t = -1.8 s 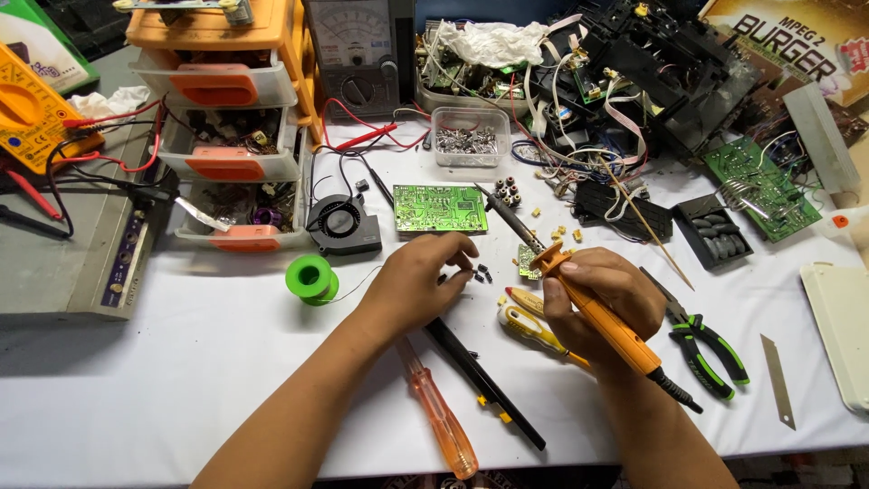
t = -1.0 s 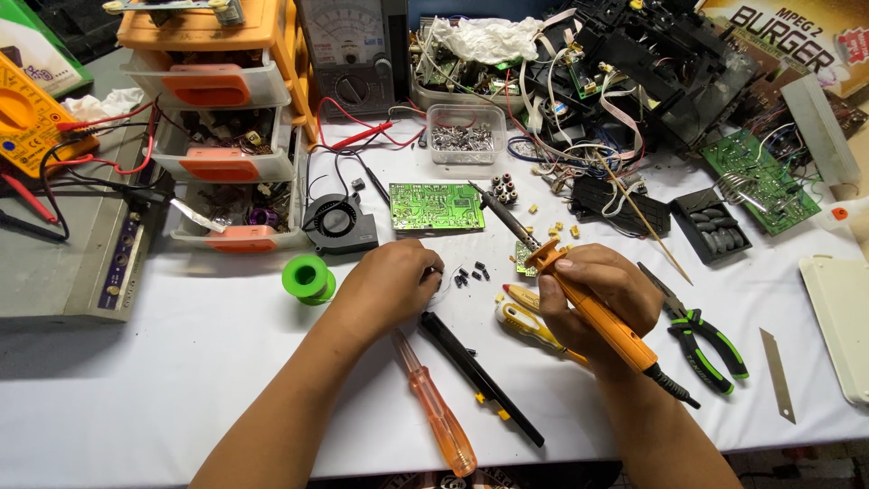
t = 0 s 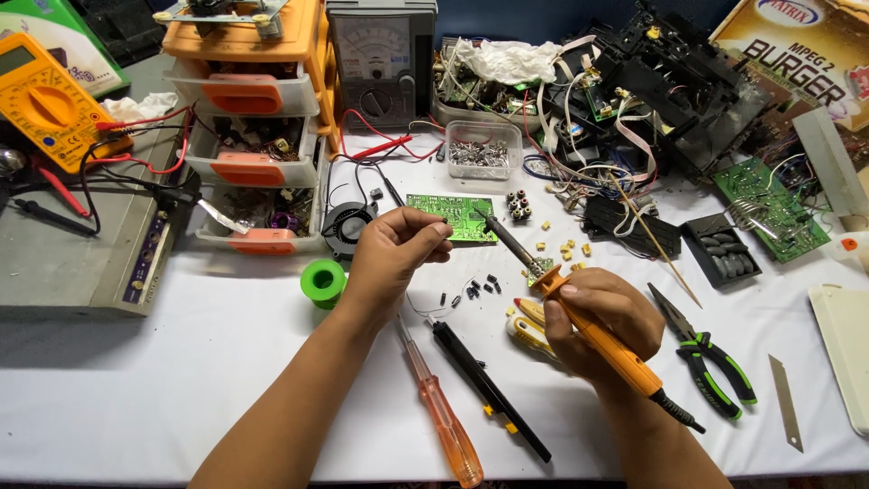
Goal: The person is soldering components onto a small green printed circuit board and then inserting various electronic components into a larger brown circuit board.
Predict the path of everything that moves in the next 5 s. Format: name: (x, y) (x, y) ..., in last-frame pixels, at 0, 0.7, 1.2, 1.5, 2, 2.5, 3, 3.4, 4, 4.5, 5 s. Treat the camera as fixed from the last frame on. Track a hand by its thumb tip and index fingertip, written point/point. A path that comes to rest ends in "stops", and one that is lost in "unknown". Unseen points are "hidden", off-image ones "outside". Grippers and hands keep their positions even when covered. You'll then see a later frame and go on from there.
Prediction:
orange soldering iron: (584, 322) (578, 328) (574, 330) (573, 328) (574, 326) (574, 328) (574, 326) (575, 326) (583, 324) (603, 316) (602, 315)
small black capacitor: (449, 225) (452, 224) (453, 225) (453, 224) (453, 224) (452, 222) (452, 222) (453, 223) (454, 223) (477, 290) hidden
left hand: (446, 228)/(444, 222) (453, 230)/(445, 220) (453, 230)/(443, 219) (455, 232)/(443, 220) (452, 231)/(442, 222) (449, 227)/(441, 217) (447, 227)/(441, 219) (447, 228)/(442, 220) (448, 229)/(442, 219) (465, 296)/(480, 278) (454, 305)/(451, 298)
right hand: (548, 297)/(561, 296) (538, 302)/(551, 301) (536, 304)/(545, 302) (535, 304)/(543, 300) (539, 302)/(549, 298) (536, 304)/(546, 300) (538, 301)/(548, 297) (539, 301)/(549, 297) (544, 297)/(555, 294) (566, 288)/(580, 284) (566, 287)/(579, 286)

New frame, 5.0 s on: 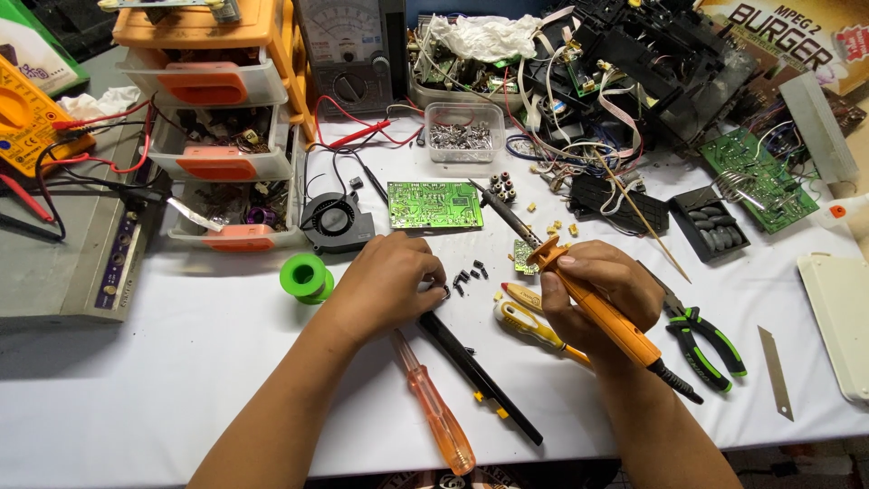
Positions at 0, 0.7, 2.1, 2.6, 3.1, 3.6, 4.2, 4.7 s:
orange soldering iron: (585, 296) (587, 297) (562, 312) stops
small black capacitor: (444, 288) (447, 255) (431, 205) (431, 205) (429, 204) (430, 204) (431, 203) (424, 200)
left hand: (439, 292)/(436, 286) (444, 267)/(440, 258) (427, 210)/(423, 200) (431, 213)/(424, 203) (431, 213)/(424, 203) (429, 210)/(424, 201) (430, 210)/(426, 202) (418, 199)/(424, 202)
right hand: (548, 269)/(561, 267) (546, 271)/(563, 268) (523, 286)/(534, 285) stops

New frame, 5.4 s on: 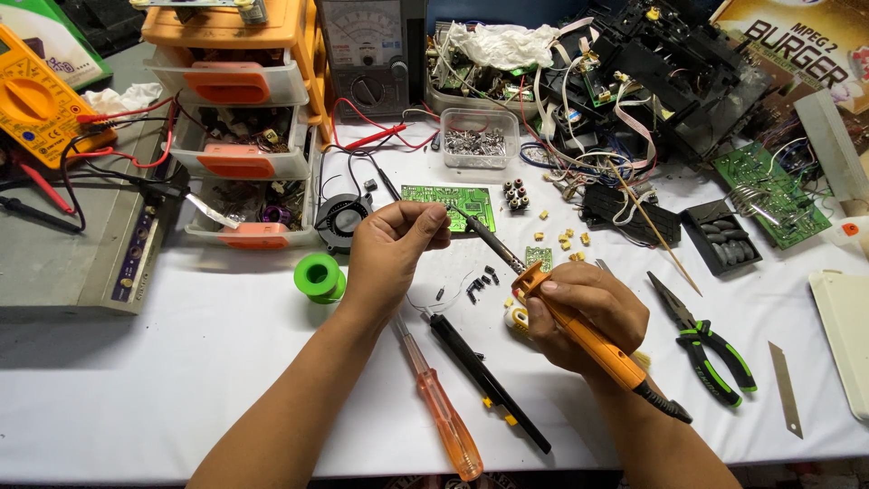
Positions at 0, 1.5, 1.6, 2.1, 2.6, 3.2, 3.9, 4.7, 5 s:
orange soldering iron: (569, 321) (568, 320) (567, 321) (565, 320) (584, 311) (598, 303) (602, 303) (577, 319) (570, 320)
small black capacitor: (440, 293) (440, 293) (440, 293) (440, 293) (440, 293) (441, 291) (441, 289) (439, 210) (442, 211)
left hand: (443, 208)/(445, 209) (446, 219)/(440, 203) (446, 219)/(440, 203) (446, 221)/(438, 204) (451, 230)/(450, 215) (445, 280)/(454, 273) (437, 295)/(436, 294) (440, 218)/(430, 196) (440, 218)/(429, 199)
right hand: (531, 294)/(541, 291) (530, 294)/(541, 292) (530, 293)/(541, 290) (528, 293)/(537, 290) (542, 280)/(553, 277) (561, 274)/(576, 271) (563, 273)/(580, 270) (538, 292)/(551, 290) (531, 293)/(541, 293)

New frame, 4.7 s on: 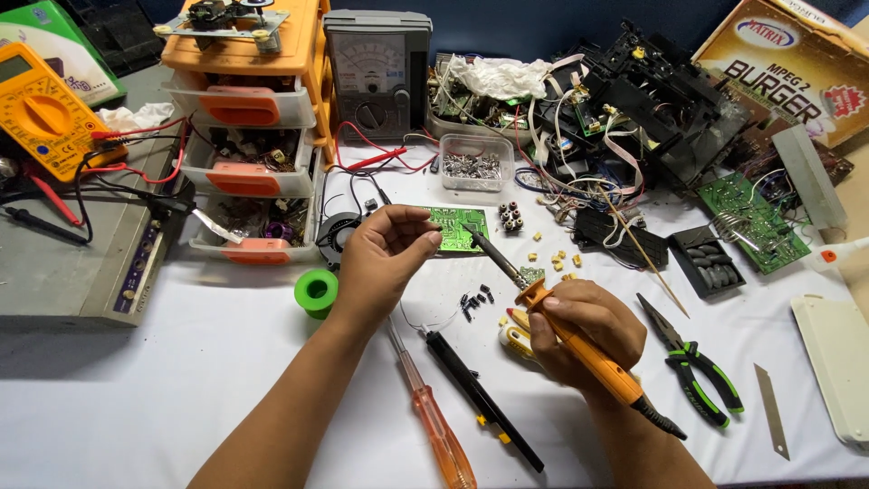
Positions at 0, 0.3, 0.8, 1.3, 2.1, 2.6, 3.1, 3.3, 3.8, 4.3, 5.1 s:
orange soldering iron: (569, 336) (562, 337) (556, 340) (556, 339) (556, 340) (805, 288) outside outside (839, 248) (823, 270) (805, 283)
left hand: (438, 237)/(430, 216) (439, 237)/(429, 219) (438, 237)/(428, 221) (439, 237)/(429, 221) (438, 234)/(430, 221) (437, 240)/(432, 220) (431, 236)/(433, 221) (431, 234)/(433, 219) (421, 232)/(427, 224) (417, 221)/(429, 214) (413, 228)/(421, 219)
right hand: (532, 310)/(545, 307) (526, 310)/(535, 310) (525, 317)/(533, 313) (525, 314)/(534, 312) (523, 313)/(533, 311) (778, 254)/(794, 259) outside outside (843, 226)/(832, 243) (850, 272)/(827, 272) (842, 327)/(830, 329)

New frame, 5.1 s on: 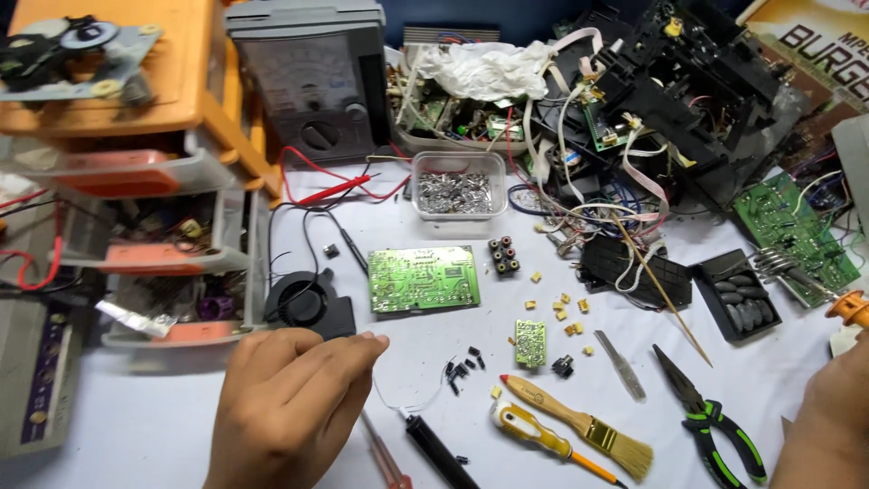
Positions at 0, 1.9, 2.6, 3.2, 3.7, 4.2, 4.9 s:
orange soldering iron: (850, 308) outside stops
green and brown circuit board: (422, 278) (422, 278) (422, 278) (422, 278) (434, 276) (372, 255) (387, 253)
left hand: (366, 351)/(375, 344) (341, 454)/(347, 438) (392, 314)/(411, 291) (454, 365)/(481, 340) (420, 327)/(435, 253) (369, 317)/(383, 222) (374, 283)/(394, 247)
right hand: outside/(868, 349) (635, 446)/(642, 423) (542, 325)/(540, 308) (526, 346)/(524, 330) (556, 333)/(552, 314) (567, 341)/(567, 325) (554, 333)/(547, 318)

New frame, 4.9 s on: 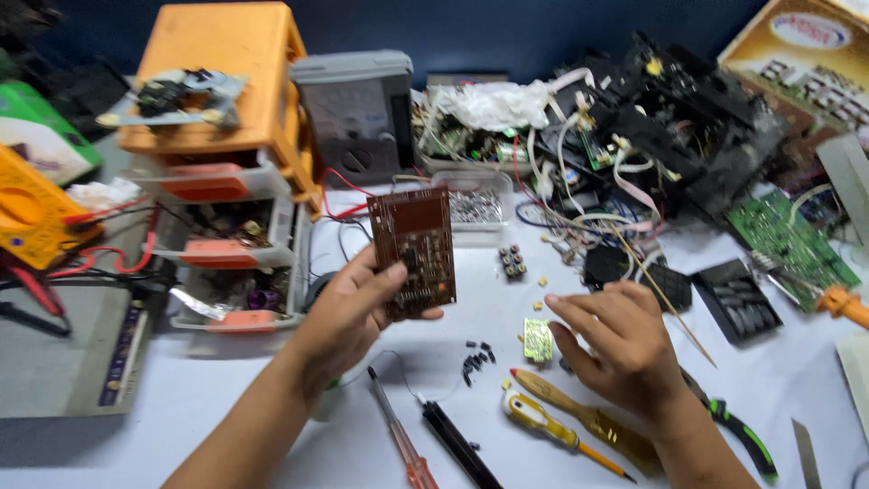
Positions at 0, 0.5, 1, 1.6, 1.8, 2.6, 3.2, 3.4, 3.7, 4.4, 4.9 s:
green and brown circuit board: (413, 253) (409, 241) (411, 249) (444, 278) (447, 281) (448, 288) (448, 288) (449, 289) (454, 292) stops
left hand: (402, 271)/(418, 246) (404, 245)/(419, 240) (406, 252)/(421, 248) (433, 291)/(453, 270) (436, 294)/(457, 266) (432, 304)/(459, 279) (432, 308)/(460, 278) (434, 307)/(461, 281) (437, 307)/(465, 286) (438, 304)/(462, 303) (440, 310)/(465, 308)
right hand: (556, 319)/(549, 304) (500, 330)/(493, 333) (475, 347)/(462, 338) (499, 293)/(492, 275) (492, 294)/(488, 279) (495, 291)/(493, 275) (497, 288)/(491, 271) (497, 288)/(494, 272) (493, 292)/(488, 280) (488, 296)/(481, 286) (485, 299)/(476, 289)

